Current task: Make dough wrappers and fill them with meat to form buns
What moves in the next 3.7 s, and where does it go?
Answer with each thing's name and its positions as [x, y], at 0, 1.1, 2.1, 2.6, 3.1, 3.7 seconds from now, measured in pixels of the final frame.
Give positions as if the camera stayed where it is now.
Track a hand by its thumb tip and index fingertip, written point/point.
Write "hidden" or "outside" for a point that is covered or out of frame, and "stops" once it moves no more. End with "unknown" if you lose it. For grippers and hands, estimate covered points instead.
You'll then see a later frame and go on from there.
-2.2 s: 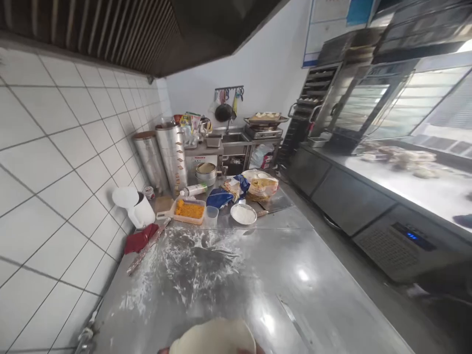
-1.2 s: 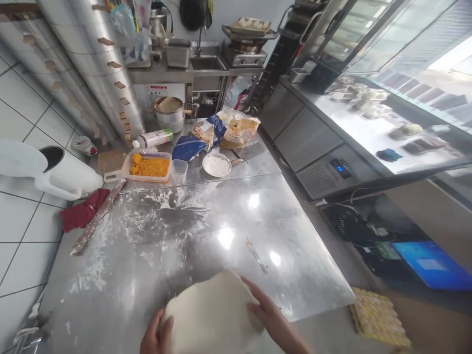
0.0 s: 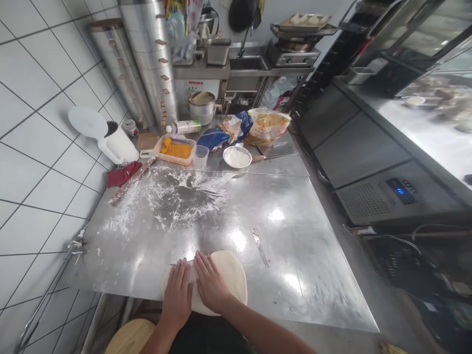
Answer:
large white dough: [206, 282] [204, 289] [199, 294] [201, 301] [202, 278] [187, 218]
left hand: [190, 280]/[190, 262] [198, 265]/[194, 246] [206, 299]/[207, 276] [201, 308]/[202, 281] [177, 291]/[186, 274] [177, 198]/[176, 193]
right hand: [199, 276]/[192, 258] [213, 266]/[210, 246] [222, 292]/[219, 269] [226, 313]/[223, 286] [228, 287]/[217, 267] [196, 198]/[198, 191]

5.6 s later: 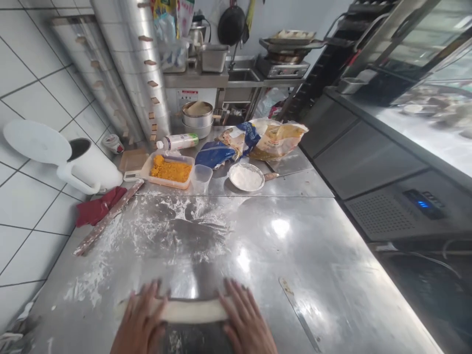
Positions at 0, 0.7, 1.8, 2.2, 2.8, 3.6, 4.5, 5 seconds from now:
large white dough: [189, 311] [177, 269] [182, 277] [182, 264] [188, 195] [183, 261] [87, 244] [97, 260]
left hand: [160, 327]/[168, 307] [139, 263]/[141, 247] unknown
right hand: [222, 331]/[219, 301] [214, 261]/[216, 243] [205, 286]/[209, 261] [193, 280]/[198, 255] [200, 201]/[203, 192] [195, 282]/[192, 262] [128, 231]/[123, 223] [104, 236]/[100, 227]

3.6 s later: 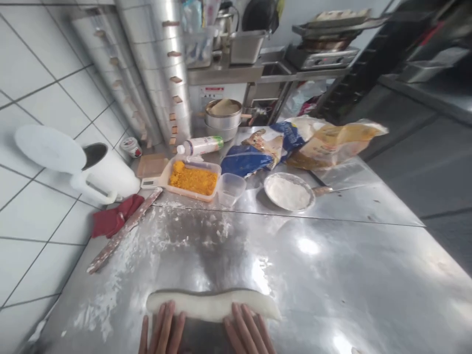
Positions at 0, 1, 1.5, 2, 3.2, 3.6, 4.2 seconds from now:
large white dough: [210, 305] [100, 268] [109, 290] [155, 331] [160, 341] outside outside
left hand: [182, 330]/[187, 309] [99, 271]/[75, 262] [119, 302]/[98, 285] [159, 347]/[146, 318] outside/[134, 337] outside outside
right hand: [227, 341]/[224, 312] [145, 256]/[139, 246] [118, 261]/[114, 248] [170, 337]/[161, 304] outside/[180, 329] outside outside

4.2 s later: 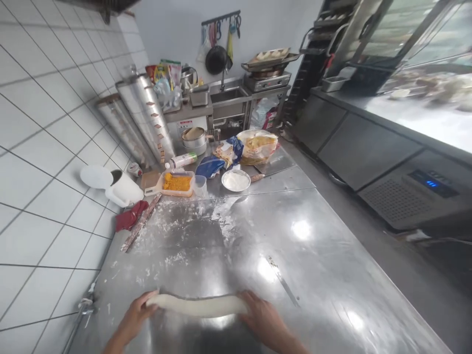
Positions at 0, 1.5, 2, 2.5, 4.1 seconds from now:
floury wooden rolling pin: [143, 222] [143, 222] [143, 222] [144, 215] [193, 206]

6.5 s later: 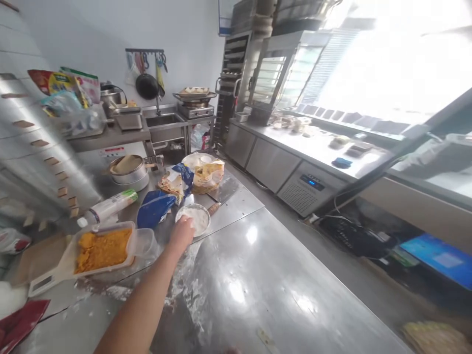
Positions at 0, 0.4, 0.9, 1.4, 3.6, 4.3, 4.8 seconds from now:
left hand: [196, 227]/[194, 220] [204, 219]/[199, 219] [150, 339]/[160, 334] unknown

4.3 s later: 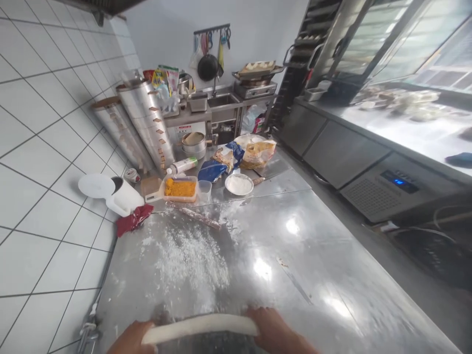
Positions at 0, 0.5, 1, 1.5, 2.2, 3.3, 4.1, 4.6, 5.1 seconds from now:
large white dough: [201, 325] [221, 319] [219, 312] [222, 310] [226, 308] [232, 303] [233, 306] [231, 297] [237, 302]
small dough piece: hidden hidden hidden [162, 274] [171, 241] stops
small dough piece: hidden hidden hidden hidden hidden [174, 267] [180, 240] stops
right hand: [260, 338]/[248, 328] [190, 294]/[188, 318] [183, 291]/[187, 317] unknown

